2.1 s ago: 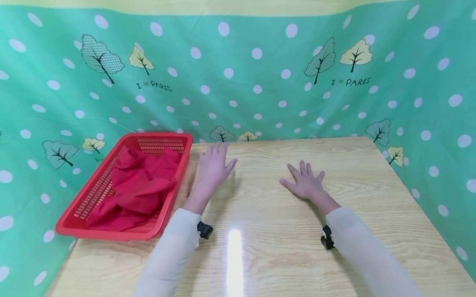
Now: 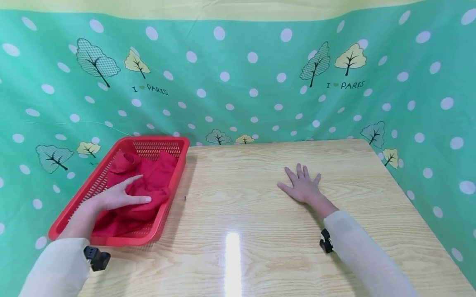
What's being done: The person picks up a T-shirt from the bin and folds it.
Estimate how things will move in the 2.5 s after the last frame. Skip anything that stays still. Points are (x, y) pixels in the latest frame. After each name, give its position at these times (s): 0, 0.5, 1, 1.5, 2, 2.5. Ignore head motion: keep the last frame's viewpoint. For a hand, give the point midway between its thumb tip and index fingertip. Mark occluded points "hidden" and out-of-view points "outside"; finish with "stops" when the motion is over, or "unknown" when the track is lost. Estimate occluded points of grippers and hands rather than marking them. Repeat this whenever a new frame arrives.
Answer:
red T-shirt: (140, 191) (142, 188) (142, 191) (126, 187) (132, 168) (132, 123)
left hand: (140, 189) (147, 201) (141, 200) (122, 176) (110, 146) (106, 97)

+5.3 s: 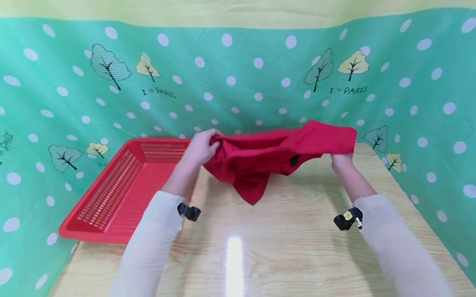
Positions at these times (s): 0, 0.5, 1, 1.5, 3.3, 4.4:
red T-shirt: (271, 155) (283, 150) (268, 193) (269, 198) (275, 212) (273, 208)
left hand: (218, 138) (223, 137) (222, 197) (262, 194) (241, 159) (240, 149)

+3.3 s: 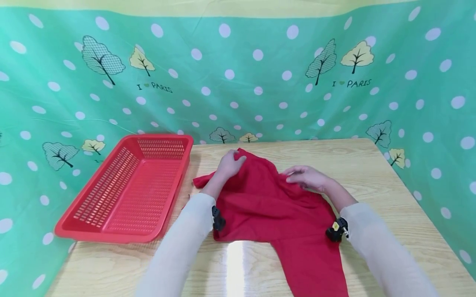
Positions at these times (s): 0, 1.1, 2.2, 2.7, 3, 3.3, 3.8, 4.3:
red T-shirt: (275, 210) (274, 206) (273, 203) (276, 207) (278, 208) (277, 208) (285, 202) (289, 202)
left hand: (241, 156) (239, 146) (247, 146) (260, 151) (257, 183) (257, 190) (241, 185) (230, 180)
right hand: (283, 179) (289, 162) (282, 151) (313, 130) (291, 159) (277, 179) (305, 177) (297, 179)

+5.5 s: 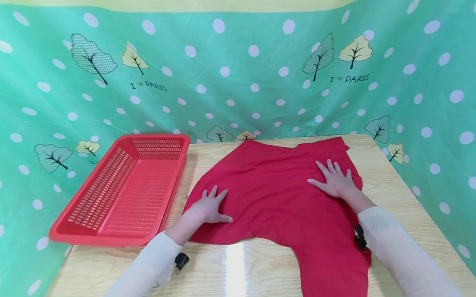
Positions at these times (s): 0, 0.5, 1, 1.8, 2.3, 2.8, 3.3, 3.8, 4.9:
left hand: (226, 207) (227, 162) unknown

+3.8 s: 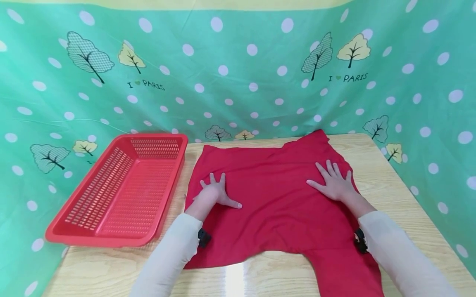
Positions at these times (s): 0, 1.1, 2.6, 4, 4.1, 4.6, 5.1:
left hand: (228, 190) (229, 184) (204, 161) (204, 154) stops
right hand: (312, 173) (313, 170) (332, 150) (331, 142) (330, 144) (339, 137) unknown

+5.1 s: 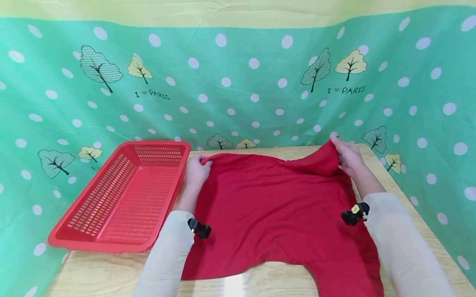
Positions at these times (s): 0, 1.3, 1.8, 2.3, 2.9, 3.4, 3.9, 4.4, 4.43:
red T-shirt: (277, 214) (277, 212) (278, 217) (279, 222) (281, 223) (280, 223) (282, 219) (282, 205) (282, 204)
left hand: (205, 159) (186, 158) (187, 172) (185, 190) (213, 191) (224, 201) (224, 196) (221, 181) (221, 180)

